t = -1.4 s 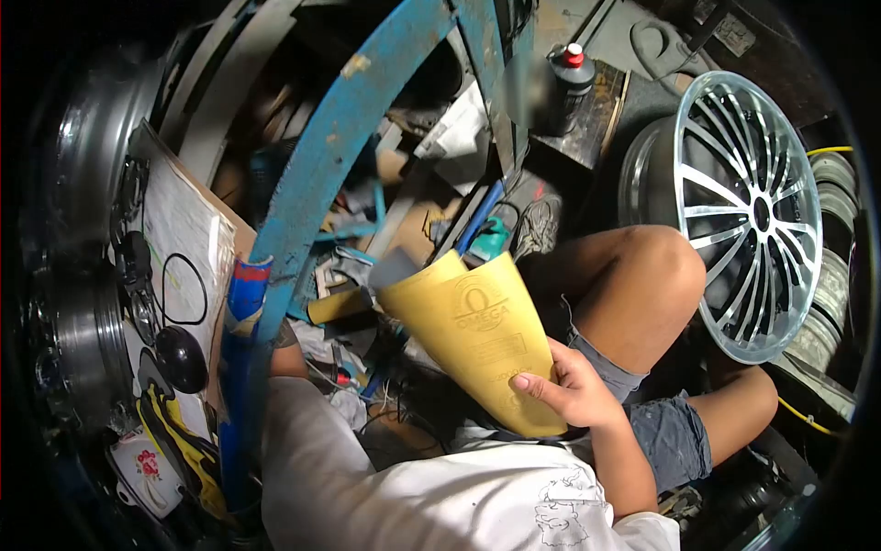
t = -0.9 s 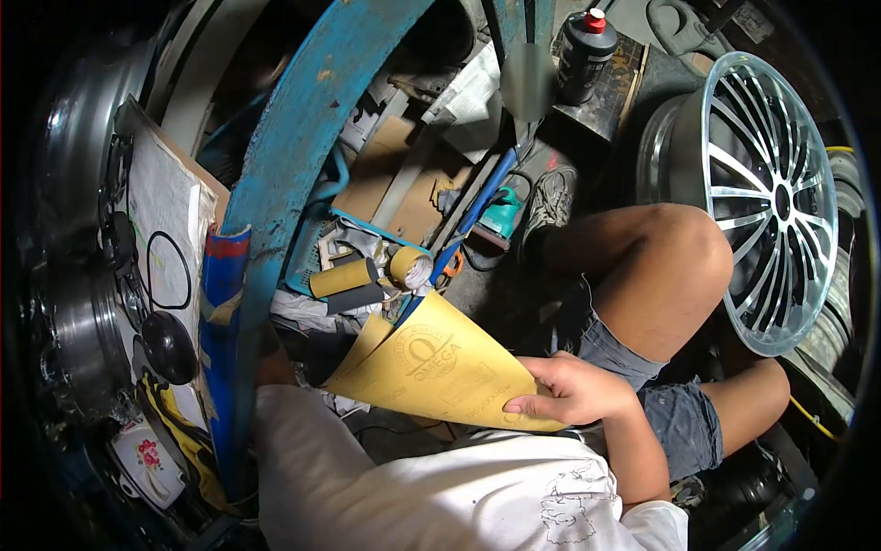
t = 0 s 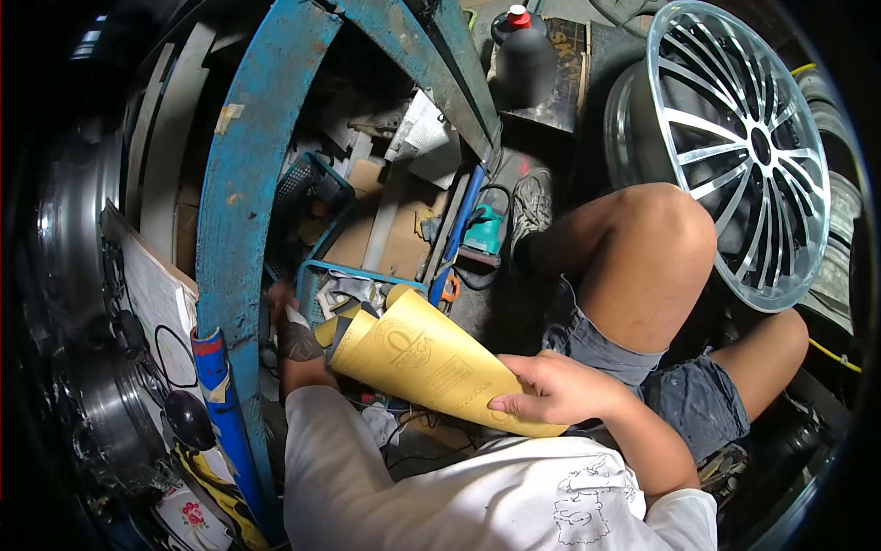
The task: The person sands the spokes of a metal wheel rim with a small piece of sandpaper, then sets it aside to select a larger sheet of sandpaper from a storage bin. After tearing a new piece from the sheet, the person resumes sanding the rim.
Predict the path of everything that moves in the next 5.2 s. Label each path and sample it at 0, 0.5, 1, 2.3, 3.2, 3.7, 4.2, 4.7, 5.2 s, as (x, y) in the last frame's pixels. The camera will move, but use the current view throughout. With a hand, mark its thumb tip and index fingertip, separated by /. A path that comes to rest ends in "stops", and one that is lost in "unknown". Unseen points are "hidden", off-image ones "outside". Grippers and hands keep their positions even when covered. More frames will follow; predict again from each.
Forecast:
yellow-backed sandpaper sheets: (440, 366) (439, 360) (456, 341) (496, 313) (461, 334) (448, 323) (440, 329) (452, 334) (488, 257)
blue plastic basket of sandpaper scraps: (306, 204) (313, 216) (313, 216) (313, 216) (313, 216) (313, 215) (360, 196) (383, 213) (380, 218)
left hand: (287, 271)/(288, 273) (281, 270)/(288, 272) (355, 175)/(345, 168) (262, 392)/(263, 390) (300, 243)/(285, 234) (305, 236)/(298, 226) (344, 257)/(344, 247) (443, 277)/(427, 256) (421, 260)/(415, 246)
right hand: (494, 408)/(482, 378) (494, 402)/(483, 377) (511, 386)/(496, 365) (501, 359)/(494, 324) (494, 371)/(506, 359) (493, 365)/(501, 351) (500, 375)/(503, 358) (490, 377)/(497, 363) (490, 331)/(480, 307)

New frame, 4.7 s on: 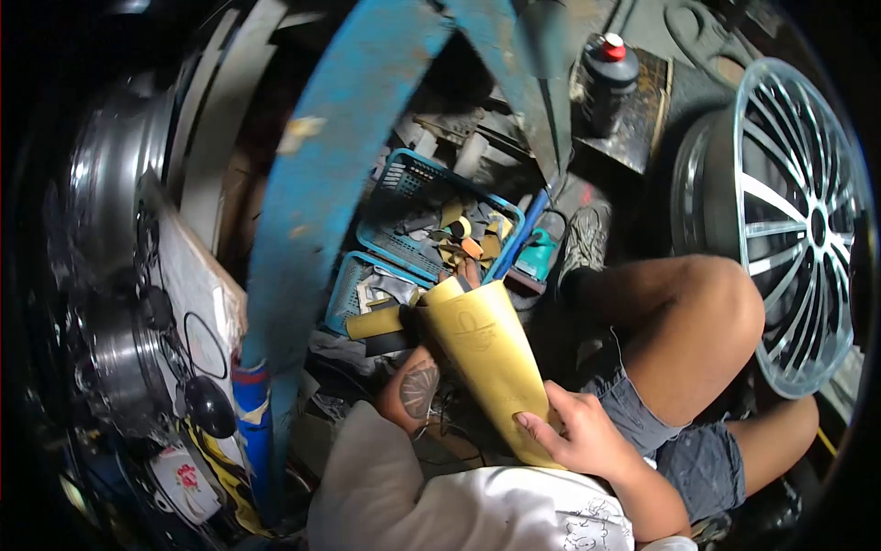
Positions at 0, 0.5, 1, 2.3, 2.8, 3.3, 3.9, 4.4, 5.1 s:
yellow-backed sandpaper sheets: (493, 365) (540, 295) (472, 246) (385, 194) stops
left hand: (488, 294)/(475, 269) (472, 278)/(468, 262) (426, 272)/(414, 268) (229, 418)/(224, 412) (243, 400)/(247, 396) (240, 436)/(254, 435) (234, 458)/(239, 466) (260, 485)/(263, 483) (244, 475)/(252, 482)
right hand: (524, 420)/(532, 405) (533, 373)/(529, 349) (511, 395)/(495, 363) (254, 185)/(270, 144) (254, 138)/(271, 124) (261, 144)/(281, 133) (262, 154)/(297, 141) (225, 164)/(286, 139) (153, 322)/(169, 278)

